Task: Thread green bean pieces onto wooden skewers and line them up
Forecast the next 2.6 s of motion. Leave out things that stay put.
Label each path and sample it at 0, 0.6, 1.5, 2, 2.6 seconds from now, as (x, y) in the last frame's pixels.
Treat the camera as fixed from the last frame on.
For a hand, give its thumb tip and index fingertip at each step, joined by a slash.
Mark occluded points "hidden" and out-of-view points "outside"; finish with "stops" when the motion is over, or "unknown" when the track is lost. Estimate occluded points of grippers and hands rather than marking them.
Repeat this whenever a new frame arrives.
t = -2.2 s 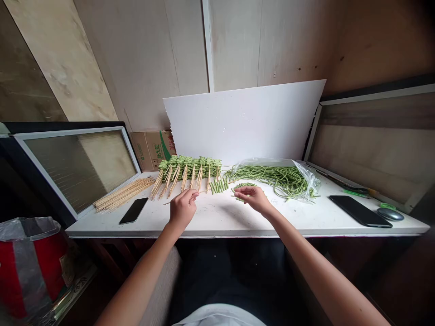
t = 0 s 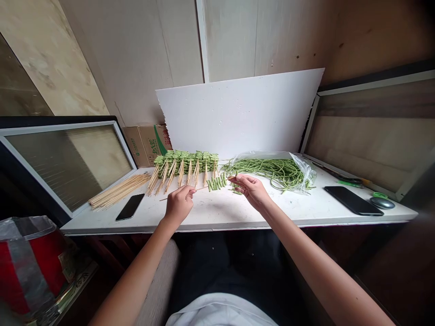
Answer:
short green bean piece: (235, 177) (227, 178) (227, 184) (227, 179) (219, 189)

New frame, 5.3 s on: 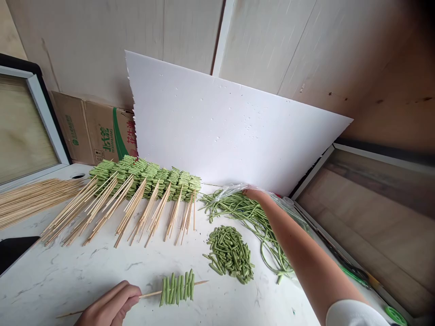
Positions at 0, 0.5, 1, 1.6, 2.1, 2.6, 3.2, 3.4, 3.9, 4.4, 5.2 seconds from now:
wooden skewer with green bean pieces: hidden (144, 297) outside (99, 322) outside hidden hidden hidden hidden hidden hidden
long green bean: hidden hidden (273, 199) (278, 161) (354, 43) hidden outside (170, 306) hidden outside hidden
short green bean piece: hidden (175, 286) (167, 300) (151, 288) (143, 289) (128, 318) (128, 318) (128, 318) hidden hidden hidden

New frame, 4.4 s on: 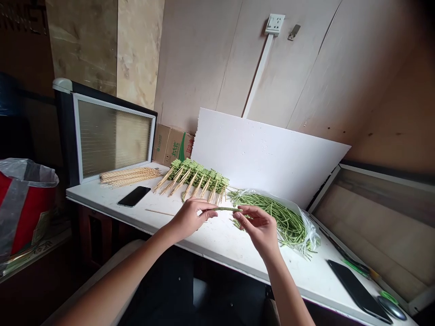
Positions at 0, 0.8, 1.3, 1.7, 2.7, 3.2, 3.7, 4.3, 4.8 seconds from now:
long green bean: (209, 209) (206, 217) (206, 217) (208, 219) (196, 220) (195, 224) (205, 217) (208, 220) (208, 224)
left hand: (219, 213)/(221, 210) (222, 219)/(224, 219) (217, 221)/(220, 225) (220, 224)/(223, 228) (214, 211)/(214, 207) (214, 212)/(216, 210) (221, 222)/(219, 209) (225, 223)/(223, 224) (226, 227)/(226, 223)
right hand: (237, 216)/(239, 210) (225, 225)/(225, 223) (222, 227)/(221, 226) (228, 225)/(227, 228) (263, 230)/(264, 233) (267, 224)/(265, 236) (232, 222)/(227, 216) (228, 224)/(228, 219) (228, 222)/(229, 222)

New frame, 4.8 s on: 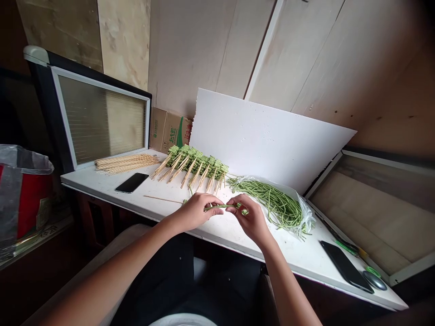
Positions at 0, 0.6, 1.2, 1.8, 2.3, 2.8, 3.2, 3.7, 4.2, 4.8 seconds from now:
long green bean: (207, 208) (207, 208) (206, 211) (196, 197) (191, 189) (207, 206) (206, 206) (207, 209) (204, 210) (184, 192)
short green bean piece: hidden hidden (228, 214) (248, 196) (229, 217) stops
left hand: (225, 211)/(226, 208) (225, 212)/(223, 214) (221, 214)/(224, 221) (214, 202)/(214, 206) (210, 192)/(218, 188) (220, 210)/(222, 184) (223, 211)/(221, 209) (220, 212)/(221, 214) (218, 217)/(222, 223) (217, 211)/(217, 213)
right hand: (228, 207)/(229, 207) (227, 208)/(225, 208) (227, 213)/(226, 213) (246, 199)/(245, 198) (227, 213)/(229, 215) (229, 207)/(223, 197) (226, 209)/(227, 207) (227, 211)/(223, 211) (224, 216)/(224, 219) (231, 215)/(229, 216)

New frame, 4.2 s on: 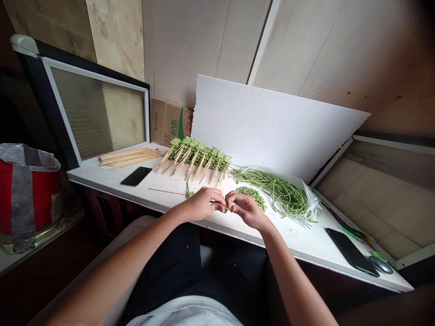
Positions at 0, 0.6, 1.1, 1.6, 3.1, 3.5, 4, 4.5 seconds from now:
long green bean: (209, 201) (188, 184) (187, 184) (188, 185) (189, 182) (189, 183) (188, 184) (190, 188)
short green bean piece: hidden hidden hidden hidden (238, 193) (237, 202) (236, 205) hidden
left hand: (223, 207)/(227, 213) (222, 202)/(222, 203) (221, 203)/(221, 203) (219, 203)/(223, 200) (213, 198)/(217, 204) (216, 200)/(219, 203) (215, 198)/(219, 203) (218, 202)/(226, 189)
right hand: (229, 207)/(229, 209) (236, 205)/(234, 206) (235, 206)/(237, 206) (229, 201)/(226, 198) (236, 194)/(235, 195) (237, 201)/(236, 203) (238, 198)/(236, 205) (222, 205)/(219, 204)

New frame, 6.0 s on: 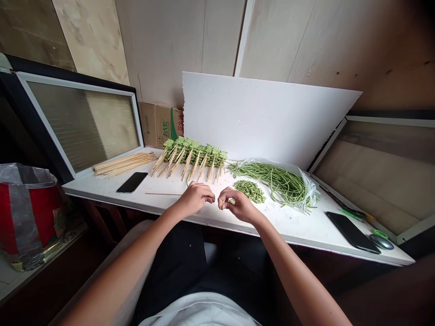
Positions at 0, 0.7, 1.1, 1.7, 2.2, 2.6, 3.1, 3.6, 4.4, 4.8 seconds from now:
long green bean: (203, 197) (200, 195) (203, 194) (204, 192) (208, 196) (208, 199) (202, 196) (179, 191) (183, 196) (182, 197)
short green bean piece: (222, 202) (233, 198) (235, 200) hidden hidden hidden hidden hidden hidden hidden
left hand: (210, 196)/(215, 203) (213, 195)/(216, 197) (214, 198)/(217, 193) (213, 194)/(217, 194) (213, 195)/(216, 198) (216, 198)/(219, 201) (217, 199)/(220, 201) (210, 194)/(213, 192) (216, 200)/(218, 205) (218, 198)/(220, 200)
right hand: (221, 202)/(218, 206) (231, 196)/(234, 200) (231, 187)/(228, 195) (220, 195)/(219, 199) (218, 199)/(218, 199) (220, 200)/(221, 203) (230, 199)/(230, 199) (222, 197)/(223, 196) (222, 202)/(220, 202) (224, 197)/(224, 197)

